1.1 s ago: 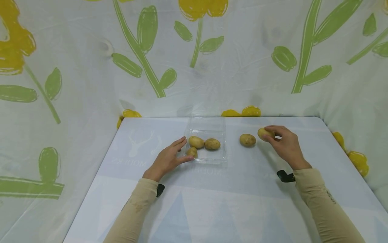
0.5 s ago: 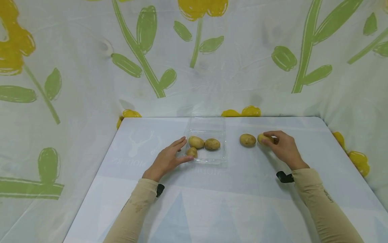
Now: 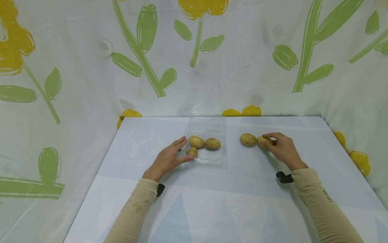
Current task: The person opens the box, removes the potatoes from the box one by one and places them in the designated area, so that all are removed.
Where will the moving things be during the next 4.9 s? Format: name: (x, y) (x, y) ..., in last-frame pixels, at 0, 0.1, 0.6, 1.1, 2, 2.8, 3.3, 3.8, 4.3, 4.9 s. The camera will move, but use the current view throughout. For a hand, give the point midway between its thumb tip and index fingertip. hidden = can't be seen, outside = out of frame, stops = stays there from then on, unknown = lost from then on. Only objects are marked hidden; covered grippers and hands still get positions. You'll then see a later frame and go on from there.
right hand: (262, 140) (262, 140) (261, 141) (262, 135) (247, 129) (225, 135) (213, 137) (208, 142) (208, 146) (206, 149)

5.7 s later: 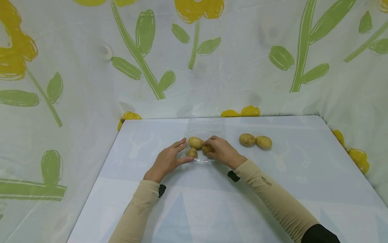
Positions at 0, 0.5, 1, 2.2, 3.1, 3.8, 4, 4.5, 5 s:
brown speckled potato: (208, 148) (209, 145) (211, 139) (238, 130) (256, 135) (256, 144) (256, 145) (256, 149) (256, 149)
right hand: (204, 150) (203, 147) (206, 142) (235, 132) (254, 137) (254, 147) (254, 148) stops

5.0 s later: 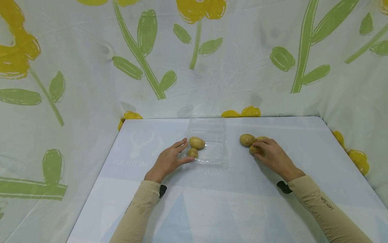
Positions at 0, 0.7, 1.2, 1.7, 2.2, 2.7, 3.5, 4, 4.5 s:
right hand: (255, 151) (249, 147) (236, 139) (220, 137) (206, 138) (199, 139) (194, 143) (195, 145) (199, 147)

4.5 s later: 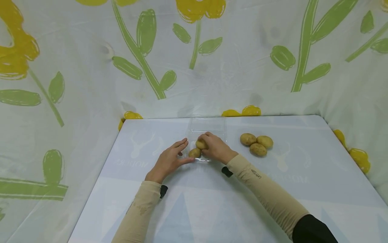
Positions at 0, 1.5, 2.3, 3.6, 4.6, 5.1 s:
oblong yellow potato: (202, 144) (208, 144) (234, 143) (258, 159) stops
right hand: (199, 147) (204, 146) (230, 145) (254, 162) (253, 158) (251, 153)

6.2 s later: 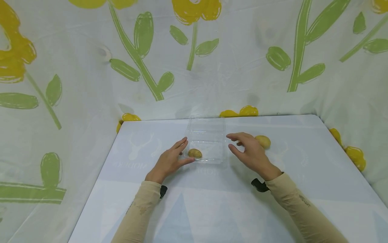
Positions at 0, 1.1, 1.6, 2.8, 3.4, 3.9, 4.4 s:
small yellow potato: (195, 153) (195, 153) (195, 153) (195, 153) (195, 153) (201, 145) (209, 138)
right hand: (228, 142) (200, 147) (194, 148) (191, 153) (191, 153) (198, 145) (206, 138)

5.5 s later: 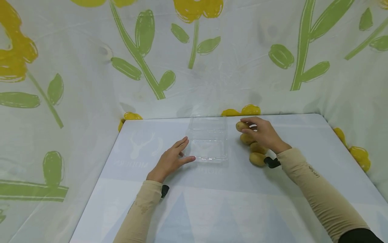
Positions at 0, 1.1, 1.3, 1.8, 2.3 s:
small yellow potato: (243, 126) (255, 128) (255, 130) stops
right hand: (241, 126) (253, 128) stops

